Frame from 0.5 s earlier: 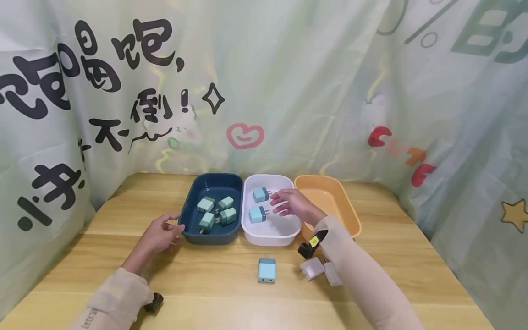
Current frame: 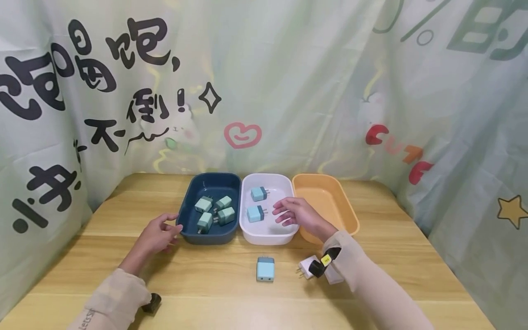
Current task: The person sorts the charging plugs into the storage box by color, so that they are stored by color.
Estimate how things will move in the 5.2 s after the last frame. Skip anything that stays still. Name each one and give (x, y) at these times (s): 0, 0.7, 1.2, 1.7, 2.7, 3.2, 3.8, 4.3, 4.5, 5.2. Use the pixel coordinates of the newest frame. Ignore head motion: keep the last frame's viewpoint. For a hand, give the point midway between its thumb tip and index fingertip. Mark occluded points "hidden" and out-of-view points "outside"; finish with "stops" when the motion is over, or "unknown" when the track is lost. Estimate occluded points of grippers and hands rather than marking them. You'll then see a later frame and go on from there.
light blue charger plug: (265, 269) (265, 269) (265, 269) (265, 269) (266, 269) (268, 266) (268, 264) (268, 259) (268, 253) (268, 232)
right hand: (282, 206) (286, 229) (280, 251) (275, 266) (271, 274) (274, 271) (275, 268) (275, 261) (276, 256) (275, 235)

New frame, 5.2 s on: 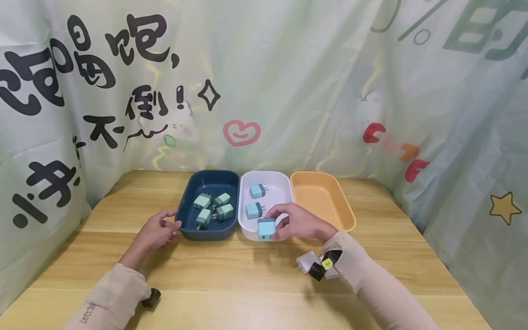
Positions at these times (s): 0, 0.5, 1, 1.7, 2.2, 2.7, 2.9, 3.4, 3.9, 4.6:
light blue charger plug: (266, 228) (267, 220) (267, 215) (266, 210) (267, 205) (266, 203) (267, 202) (270, 205) stops
right hand: (273, 231) (274, 223) (273, 217) (273, 212) (273, 208) (273, 204) (273, 204) (277, 199) (282, 199) (301, 214)

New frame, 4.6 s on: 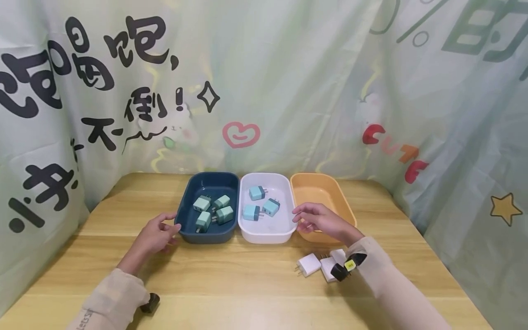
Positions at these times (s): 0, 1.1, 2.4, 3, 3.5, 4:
right hand: (302, 216) (349, 240) (348, 265) (349, 264) (351, 261) (351, 251)

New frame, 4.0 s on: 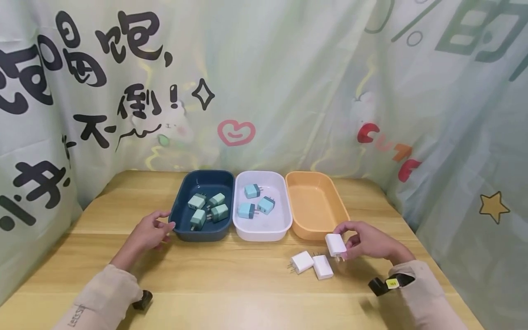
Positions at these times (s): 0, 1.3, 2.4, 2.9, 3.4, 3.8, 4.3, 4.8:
white charger plug: (336, 244) (320, 214) (306, 201) (304, 198) (303, 199) stops
right hand: (344, 249) (326, 216) (313, 203) (309, 201) (309, 202) (313, 199) (320, 196) (325, 199)

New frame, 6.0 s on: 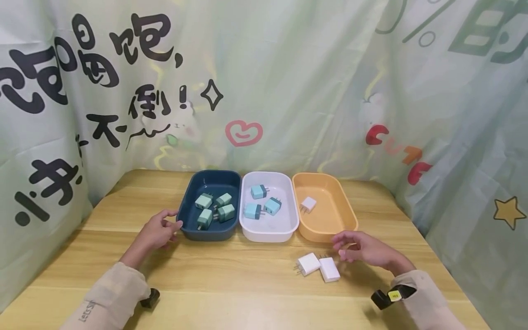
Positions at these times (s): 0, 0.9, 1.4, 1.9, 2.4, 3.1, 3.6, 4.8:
white charger plug: (329, 270) (328, 269) (328, 268) (332, 261) (331, 256) (331, 238) (327, 223) (320, 206)
right hand: (342, 250) (336, 269) (336, 273) (340, 266) (339, 260) (339, 242) (335, 228) (328, 208)

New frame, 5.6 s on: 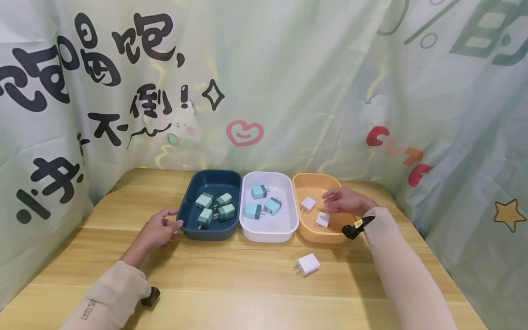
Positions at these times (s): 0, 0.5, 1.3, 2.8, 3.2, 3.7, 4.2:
white charger plug: (308, 264) (308, 264) (308, 264) (308, 264) (311, 255) (314, 236) (315, 222)
right hand: (330, 203) (336, 201) (333, 231) (317, 267) (318, 259) (322, 240) (323, 226)

